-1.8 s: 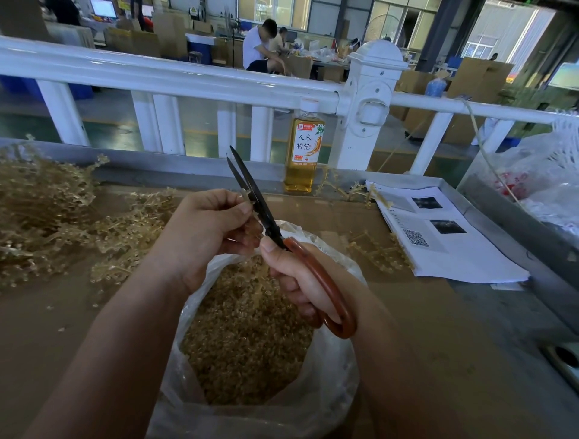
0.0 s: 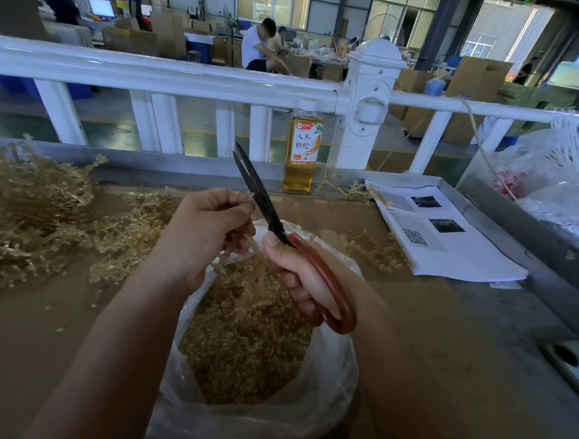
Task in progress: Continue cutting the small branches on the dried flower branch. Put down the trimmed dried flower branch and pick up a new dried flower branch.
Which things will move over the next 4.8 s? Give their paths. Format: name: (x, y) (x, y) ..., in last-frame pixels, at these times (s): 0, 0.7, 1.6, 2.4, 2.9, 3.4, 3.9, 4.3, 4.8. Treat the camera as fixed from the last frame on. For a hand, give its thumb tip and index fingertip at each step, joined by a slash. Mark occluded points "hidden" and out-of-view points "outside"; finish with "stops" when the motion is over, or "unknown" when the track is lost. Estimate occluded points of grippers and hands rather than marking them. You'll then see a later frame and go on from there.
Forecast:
red-handled scissors: (286, 241) (307, 221) (335, 209) (327, 211) (330, 208) (322, 211) (308, 217) (303, 213) (325, 208)
small dried flower branch: (247, 244) (260, 219) (295, 223) hidden hidden hidden (349, 232) (349, 232) hidden
forked dried flower branch: hidden hidden hidden hidden (159, 233) (172, 229) (212, 196) (258, 217) (254, 225)
left hand: (248, 207)/(256, 212) (224, 186)/(231, 190) (272, 210)/(279, 214) (201, 207)/(203, 198) (162, 257)/(154, 229) (154, 226)/(163, 206) (213, 189)/(215, 189) (255, 207)/(264, 206) (246, 225)/(257, 219)
right hand: (262, 233)/(267, 263) (278, 212)/(282, 247) (310, 188)/(302, 230) (303, 192)/(297, 233) (305, 188)/(300, 231) (299, 196)/(291, 228) (266, 214)/(274, 241) (256, 242)/(280, 234) (275, 210)/(292, 225)

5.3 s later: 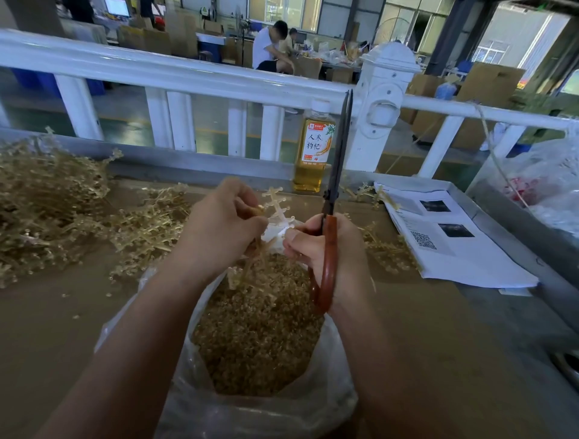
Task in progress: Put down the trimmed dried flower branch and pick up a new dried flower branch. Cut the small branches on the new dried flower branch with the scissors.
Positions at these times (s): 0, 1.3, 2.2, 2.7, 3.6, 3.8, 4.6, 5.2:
red-handled scissors: (329, 207) (346, 210) (332, 207) (353, 213) (340, 214) (343, 212) (295, 226) (274, 244)
forked dried flower branch: (270, 226) (281, 223) (264, 232) (296, 228) (264, 203) (265, 201) (235, 177) (226, 173)
left hand: (264, 216)/(256, 207) (296, 235)/(301, 226) (257, 177)/(249, 156) (291, 216)/(300, 226) (281, 249)/(298, 243) (300, 234)/(306, 228) (254, 193)/(255, 191) (238, 184)/(240, 182)
right hand: (277, 233)/(301, 224) (295, 218)/(310, 219) (280, 230)/(302, 227) (300, 221)/(322, 220) (285, 225)/(308, 222) (286, 223)/(310, 220) (257, 226)/(266, 244) (247, 234)/(248, 260)

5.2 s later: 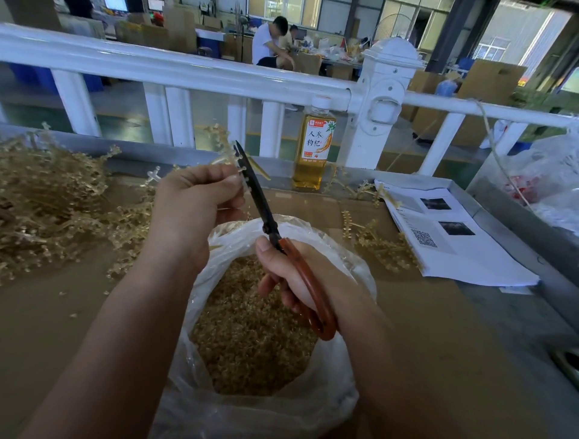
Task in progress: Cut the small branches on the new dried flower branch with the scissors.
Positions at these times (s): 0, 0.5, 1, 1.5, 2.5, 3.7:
left hand: (240, 178)/(242, 176) (237, 173)/(232, 170) (244, 177)/(239, 172) (245, 179)/(244, 176) (244, 176)/(242, 176) (234, 164)/(240, 174)
right hand: (249, 230)/(250, 256) (249, 230)/(255, 265) (253, 229)/(259, 262) (254, 227)/(266, 271) (254, 223)/(265, 261) (253, 225)/(269, 261)

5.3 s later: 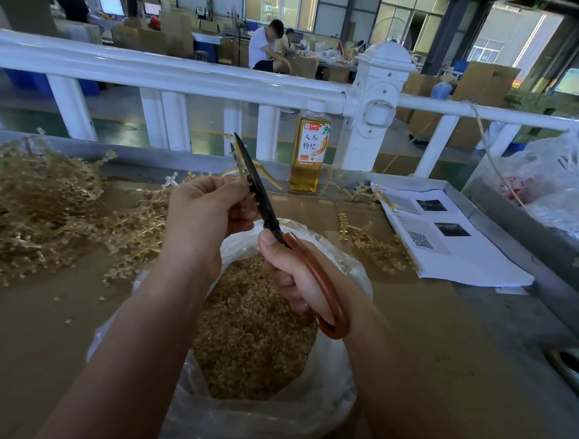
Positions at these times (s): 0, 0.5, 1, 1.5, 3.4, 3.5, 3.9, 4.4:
forked dried flower branch: (239, 177) (241, 178) (235, 190) (233, 197) (236, 205) (236, 205) (236, 206) (245, 214)
left hand: (245, 180)/(249, 189) (242, 178)/(244, 170) (235, 174)/(230, 174) (230, 180)/(229, 186) (239, 192)/(237, 193) (237, 191)/(237, 193) (236, 187)/(235, 187) (248, 195)/(247, 197)

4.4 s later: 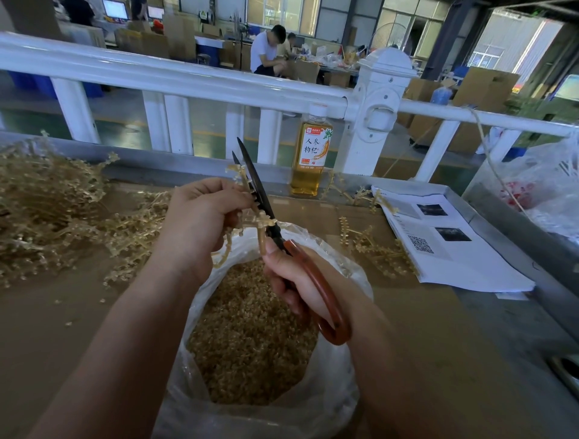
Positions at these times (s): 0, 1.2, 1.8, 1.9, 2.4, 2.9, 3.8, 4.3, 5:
red-handled scissors: (280, 243) (281, 243) (286, 240) (286, 241) (289, 238) (316, 221) (343, 211) (347, 211) (320, 223)
forked dried flower branch: (246, 217) (249, 218) (254, 222) (253, 222) (253, 221) (257, 231) (281, 265) (293, 250) (261, 233)
left hand: (249, 199)/(248, 200) (250, 187)/(249, 197) (256, 196)/(257, 200) (256, 196)/(255, 201) (255, 195)/(257, 200) (268, 210)/(274, 214) (301, 248)/(313, 242) (291, 217)/(293, 240) (260, 191)/(264, 216)
right hand: (253, 234)/(262, 269) (251, 233)/(264, 261) (260, 229)/(261, 266) (259, 230)/(265, 271) (262, 226)/(269, 266) (282, 213)/(293, 254) (290, 221)/(313, 224) (293, 224)/(316, 220) (289, 205)/(290, 245)

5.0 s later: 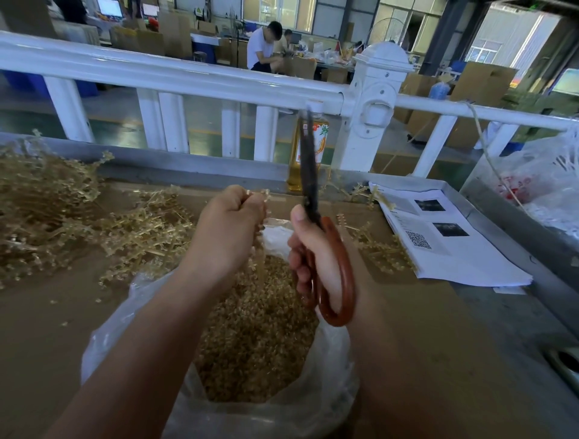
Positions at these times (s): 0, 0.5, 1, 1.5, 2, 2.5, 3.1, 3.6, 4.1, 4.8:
red-handled scissors: (316, 220) (280, 242) (276, 246) (277, 249) (281, 239) (282, 239) (282, 235) (282, 236) (303, 223) (329, 209)
forked dried flower branch: (257, 231) (247, 223) (240, 231) (241, 235) (246, 232) (252, 228) (255, 227) (255, 228) (252, 233) (276, 239)
left hand: (256, 188)/(259, 213) (238, 178)/(242, 204) (241, 183)/(239, 204) (248, 197)/(250, 214) unknown
right hand: (284, 203)/(286, 243) (252, 231)/(262, 265) (251, 237)/(266, 268) (246, 244)/(260, 265) (255, 234)/(262, 265) (254, 242)/(269, 259) (253, 225)/(265, 266) (258, 227)/(267, 268) (271, 212)/(280, 256) (283, 231)/(299, 227)

